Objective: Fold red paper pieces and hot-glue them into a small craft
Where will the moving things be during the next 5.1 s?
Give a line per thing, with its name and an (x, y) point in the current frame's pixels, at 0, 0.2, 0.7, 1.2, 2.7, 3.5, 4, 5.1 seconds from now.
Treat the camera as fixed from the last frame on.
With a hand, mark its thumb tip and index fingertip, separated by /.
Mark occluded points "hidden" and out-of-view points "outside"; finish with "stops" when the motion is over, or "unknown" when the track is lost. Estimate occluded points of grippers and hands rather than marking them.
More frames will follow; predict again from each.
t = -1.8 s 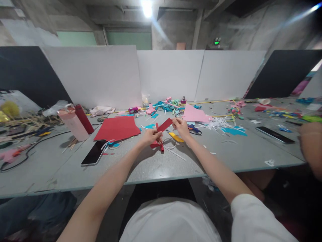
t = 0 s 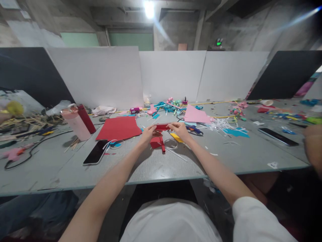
left hand: (158, 124)/(160, 127) (160, 126)/(159, 129) (162, 132)/(163, 134) (162, 130)/(162, 131) (161, 131)/(163, 132) (162, 130)/(163, 131) (161, 131)/(162, 132) (155, 123)/(159, 130)
right hand: (168, 125)/(168, 128) (167, 127)/(167, 126) (164, 129)/(163, 131) (164, 128)/(164, 131) (162, 131)/(161, 131) (163, 129)/(163, 131) (162, 130)/(163, 132) (167, 125)/(168, 131)

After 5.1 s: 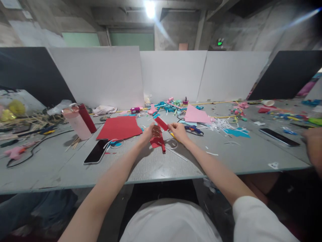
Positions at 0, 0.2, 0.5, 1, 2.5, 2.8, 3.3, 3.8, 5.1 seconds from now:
left hand: (156, 122)/(160, 130) (167, 131)/(166, 135) (162, 128)/(162, 132) (163, 128)/(161, 131) (165, 130)/(163, 132) stops
right hand: (167, 124)/(169, 130) (164, 126)/(166, 132) (162, 128)/(164, 132) (161, 130)/(163, 133) (163, 129)/(163, 129) (163, 129)/(162, 131) (162, 130)/(162, 132) (164, 131)/(163, 133) (170, 127)/(169, 128)

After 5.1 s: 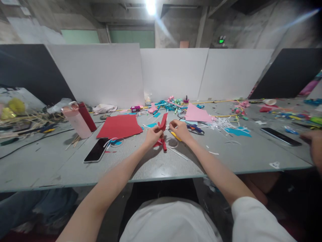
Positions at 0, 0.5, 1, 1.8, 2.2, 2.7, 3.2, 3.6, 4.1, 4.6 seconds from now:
red paper strip: (163, 123) (163, 124) (163, 124) (163, 126) (163, 128) (163, 128) (164, 128) (165, 132) (166, 128) (165, 127)
white tape backing strip: (168, 126) (174, 122) (188, 121) hidden hidden hidden hidden hidden hidden hidden
left hand: (165, 130)/(163, 133) (162, 128)/(158, 131) (161, 128)/(158, 131) (161, 129)/(159, 132) (161, 126)/(159, 133) (166, 132)/(165, 128) (163, 126)/(160, 129) (165, 128)/(163, 132) (162, 125)/(162, 132) (160, 124)/(161, 129)
right hand: (170, 126)/(170, 127) (180, 121)/(179, 123) (196, 119)/(195, 120) (163, 133)/(163, 120) (165, 130)/(164, 128) (164, 129)/(164, 129) (167, 126)/(168, 128) (167, 126)/(168, 132) (170, 122)/(170, 128) (169, 123)/(169, 126)

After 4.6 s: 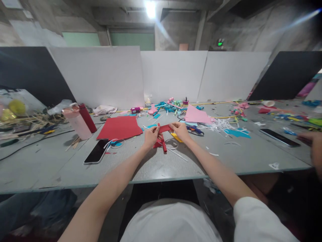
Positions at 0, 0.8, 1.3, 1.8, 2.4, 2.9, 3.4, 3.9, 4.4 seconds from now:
red paper strip: (165, 128) (165, 127) (163, 128) (152, 126) (158, 127) (159, 127) (160, 130) (161, 132) (162, 133)
thin white tape roll: (172, 144) (172, 144) (172, 144) (171, 143) (171, 143) (169, 140) (168, 137) (167, 137) (165, 138)
left hand: (160, 125)/(161, 130) (169, 133)/(166, 136) (167, 132)/(164, 137) (156, 127)/(154, 130) (158, 129)/(156, 132) (157, 128)/(156, 131) (159, 132)/(161, 132) (161, 133)/(163, 132) (165, 132)/(164, 133)
right hand: (169, 124)/(169, 128) (163, 130)/(166, 133) (175, 120)/(174, 124) (165, 141)/(170, 144) (173, 151)/(173, 149) unknown

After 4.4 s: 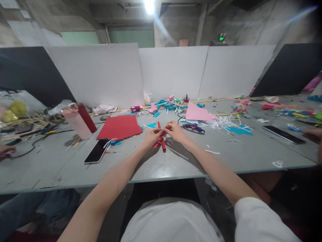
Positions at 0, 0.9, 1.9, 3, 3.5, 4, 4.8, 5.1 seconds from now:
thin white tape roll: (165, 137) (164, 137) (165, 137) (173, 132) stops
left hand: (165, 131)/(164, 132) (165, 131)/(165, 132) (164, 129)/(164, 133) (153, 121)/(152, 125) stops
right hand: (164, 129)/(164, 130) (164, 129)/(165, 131) (164, 129)/(164, 131) (168, 125)/(169, 128) (168, 124)/(169, 127) (168, 124)/(170, 127) (168, 124)/(169, 123) (168, 124)/(168, 125)

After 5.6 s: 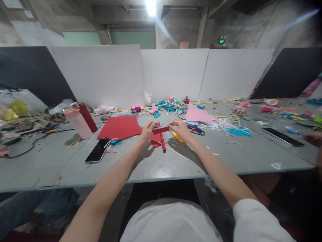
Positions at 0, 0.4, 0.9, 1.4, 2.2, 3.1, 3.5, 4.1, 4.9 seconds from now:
red paper strip: (161, 130) (162, 136) (161, 137) (164, 134) (164, 132) (161, 138) (159, 138) (160, 136) (155, 135)
left hand: (156, 123)/(158, 126) (166, 134)/(164, 138) (166, 134)/(163, 138) unknown
right hand: (169, 126)/(169, 127) (166, 131)/(165, 132) (166, 131)/(166, 133) (171, 127)/(171, 129) (169, 128)/(170, 129) (164, 132)/(164, 133) (163, 132)/(164, 133) (164, 129)/(164, 130) (171, 120)/(169, 129)

